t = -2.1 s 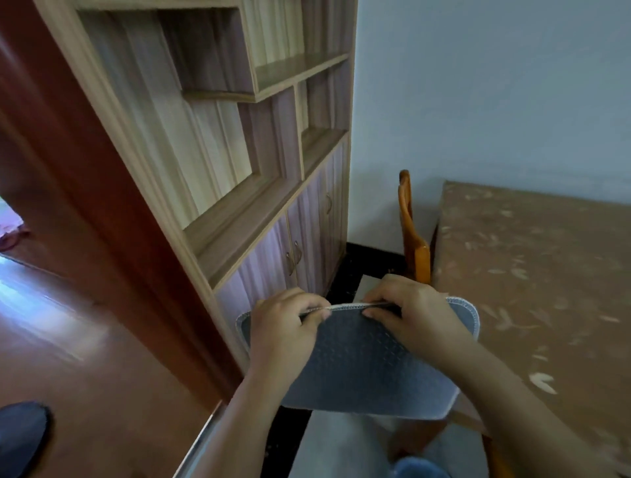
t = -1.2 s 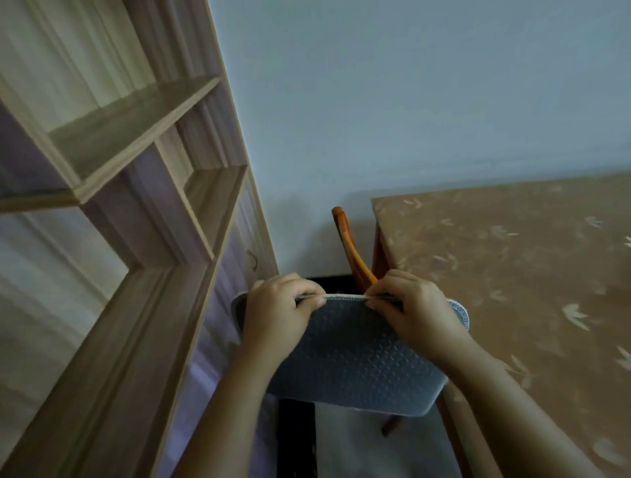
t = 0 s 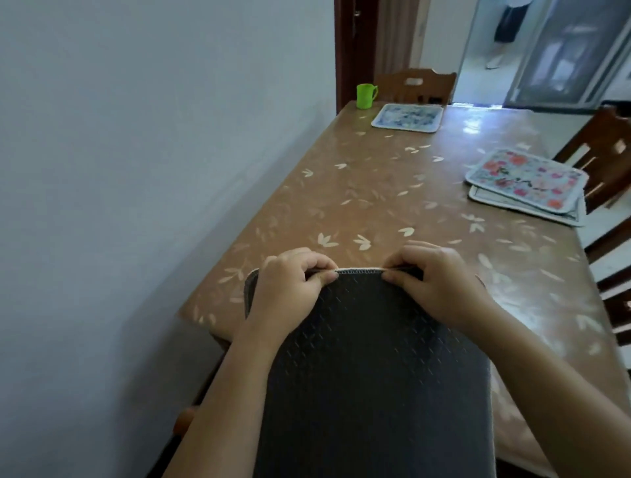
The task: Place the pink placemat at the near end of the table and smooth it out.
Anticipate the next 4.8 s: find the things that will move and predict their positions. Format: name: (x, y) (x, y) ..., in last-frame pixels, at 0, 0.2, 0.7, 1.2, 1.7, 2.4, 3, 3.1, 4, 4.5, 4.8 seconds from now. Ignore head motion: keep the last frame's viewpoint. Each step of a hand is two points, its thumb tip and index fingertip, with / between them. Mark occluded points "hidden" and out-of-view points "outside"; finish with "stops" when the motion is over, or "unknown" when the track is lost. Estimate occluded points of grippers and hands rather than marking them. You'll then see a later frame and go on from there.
pink floral placemat: (370, 379) (368, 333) (382, 174) (366, 254) (361, 265) (345, 270) (330, 265) (327, 264) (316, 264) (350, 285) (348, 285)
left hand: (333, 271)/(336, 270) (343, 238)/(346, 235) (362, 169)/(365, 167) (342, 299)/(342, 296) (331, 310)/(331, 306) (321, 321)/(323, 312) (312, 311)/(313, 309) (307, 310)/(307, 306) (275, 305)/(274, 301) (276, 315)/(279, 316) (290, 325)/(293, 317)
right hand: (384, 271)/(384, 272) (390, 237)/(388, 237) (403, 169)/(406, 170) (373, 303)/(376, 303) (361, 320)/(364, 319) (375, 337)/(374, 335) (341, 326)/(343, 322) (336, 322)/(336, 320) (346, 312)/(346, 310) (351, 345)/(353, 343) (360, 353)/(363, 345)

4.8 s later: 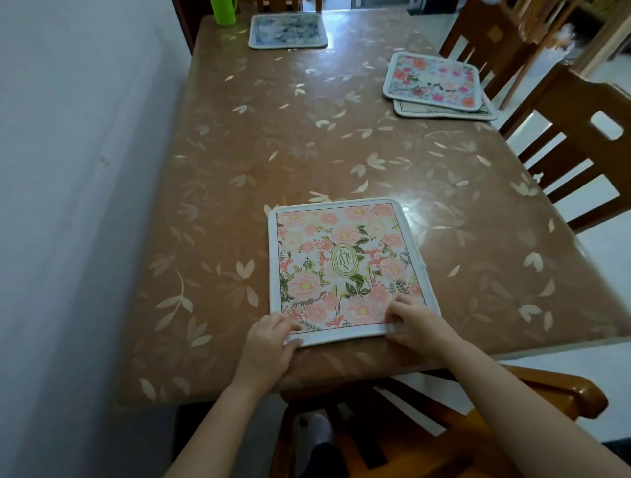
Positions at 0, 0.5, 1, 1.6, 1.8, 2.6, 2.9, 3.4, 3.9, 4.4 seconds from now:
pink floral placemat: (344, 261) (344, 260) (343, 261) (331, 263) (327, 264) (328, 264) (327, 265) (329, 269) (329, 280) (328, 270)
left hand: (298, 340)/(298, 331) (310, 346)/(311, 345) (303, 350)/(302, 342) (286, 353)/(288, 352) (284, 357)/(284, 355) (285, 353)/(286, 354) (289, 355)/(287, 352) (317, 306)/(310, 274) (309, 227)/(298, 205) (310, 271)/(292, 244)
right hand: (390, 330)/(389, 320) (415, 329)/(415, 329) (413, 331)/(413, 330) (398, 330)/(398, 330) (399, 331)/(398, 330) (404, 333)/(404, 333) (403, 334)/(404, 333) (347, 310)/(346, 272) (331, 233)/(334, 204) (354, 281)/(364, 248)

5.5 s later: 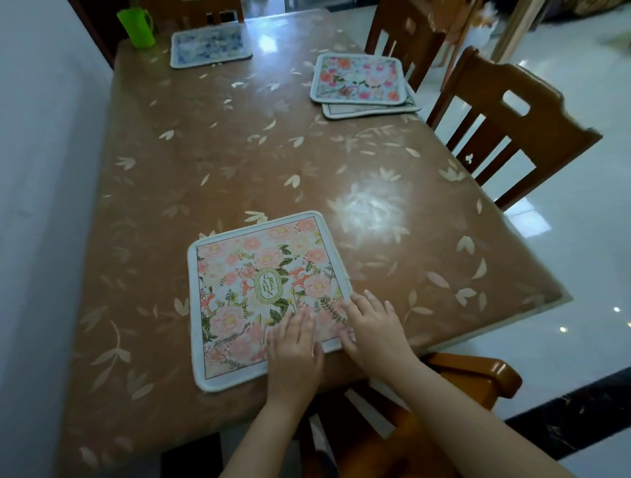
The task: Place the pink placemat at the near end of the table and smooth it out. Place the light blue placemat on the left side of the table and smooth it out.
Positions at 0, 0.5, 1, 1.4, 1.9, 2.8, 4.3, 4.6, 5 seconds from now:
light blue placemat with pink roses: (359, 78) (359, 78) (359, 78) (359, 78) (359, 78) (359, 78) (359, 78) (349, 87) (349, 87)
left hand: (316, 352)/(312, 320) (510, 312)/(512, 281) outside outside outside (622, 51)/(614, 37) (406, 94)/(392, 94) (408, 103)/(394, 102) (403, 101)/(395, 96)
right hand: (338, 327)/(341, 296) (540, 316)/(548, 285) outside outside outside outside (414, 72)/(400, 67) (408, 97)/(393, 90) (405, 94)/(396, 89)

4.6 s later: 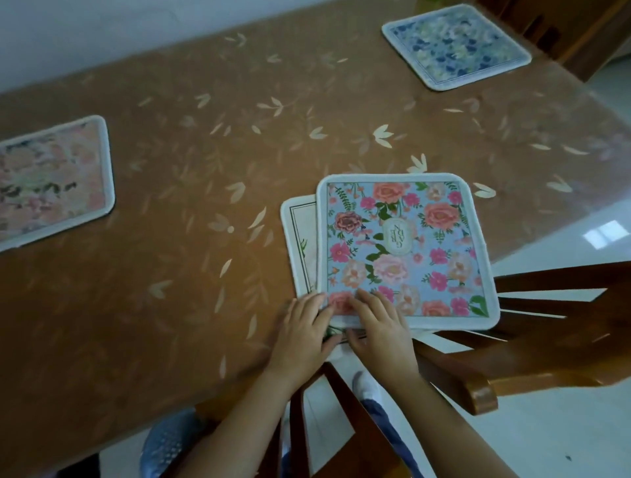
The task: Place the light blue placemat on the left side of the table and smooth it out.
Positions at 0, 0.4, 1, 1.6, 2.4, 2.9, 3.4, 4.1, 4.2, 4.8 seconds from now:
light blue placemat with pink roses: (398, 238) (397, 236) (394, 241) (279, 266) (170, 296) (176, 291) (177, 290) (153, 302) (147, 306) (117, 323)
left hand: (337, 334)/(331, 306) (336, 323)/(338, 304) (323, 319)/(326, 313) (210, 367)/(207, 367) (97, 412)/(97, 411) (170, 394)/(163, 371) (230, 373)/(227, 357) (155, 397)/(165, 386) (133, 405)/(144, 392) (94, 434)/(96, 422)
right hand: (348, 334)/(353, 301) (349, 326)/(355, 305) (364, 331)/(362, 324) (283, 356)/(282, 346) (183, 385)/(182, 368) (237, 370)/(234, 349) (247, 372)/(247, 356) (213, 392)/(202, 381) (199, 393)/(190, 382) (105, 423)/(112, 414)

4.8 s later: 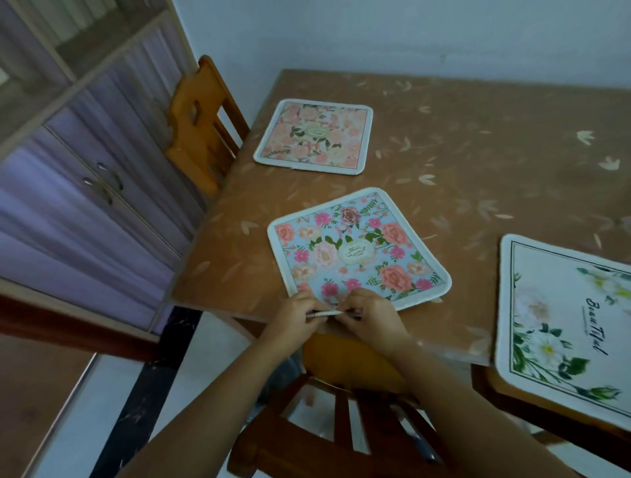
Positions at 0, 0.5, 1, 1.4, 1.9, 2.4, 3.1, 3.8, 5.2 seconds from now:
light blue placemat with pink roses: (357, 251) (355, 252) (395, 255) (398, 265) (389, 262) (371, 266) (345, 267) (333, 267) (403, 261)
left hand: (325, 315)/(327, 307) (321, 318)/(318, 318) (337, 306)/(336, 304) (389, 304)/(392, 297) (354, 296)/(356, 295) (364, 318)/(368, 313) (284, 298)/(291, 297) (292, 311)/(295, 305) (357, 317)/(358, 316)
right hand: (338, 312)/(341, 309) (398, 300)/(398, 289) (432, 302)/(439, 299) (407, 310)/(414, 308) (433, 323)/(436, 319) (370, 322)/(378, 319) (361, 334)/(358, 308) (327, 310)/(326, 304) (445, 340)/(446, 331)

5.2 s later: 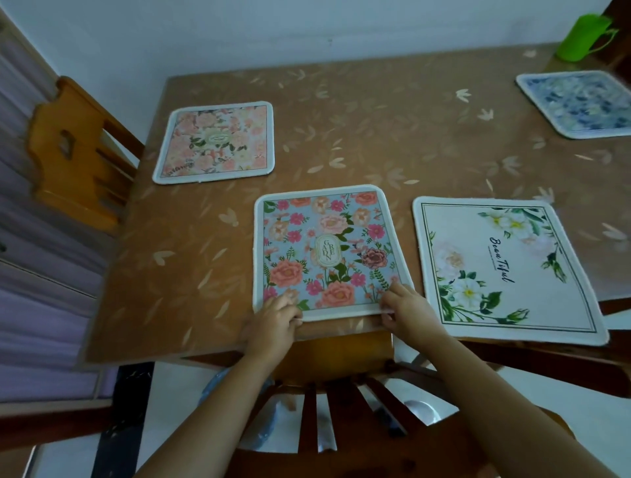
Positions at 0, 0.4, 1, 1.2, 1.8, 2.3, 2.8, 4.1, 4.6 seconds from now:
left hand: (297, 317)/(298, 317) (298, 321)/(298, 319) (307, 321)/(306, 317) (304, 324)/(304, 314) (303, 321)/(301, 322) (301, 319)/(299, 320) (302, 319)/(300, 320) (326, 253)/(316, 227) (314, 211)/(300, 192)
right hand: (382, 313)/(382, 304) (383, 314)/(384, 307) (396, 316)/(394, 308) (400, 314)/(400, 305) (403, 311)/(402, 303) (403, 309)/(402, 303) (401, 310)/(401, 305) (330, 254)/(330, 221) (331, 211)/(340, 185)

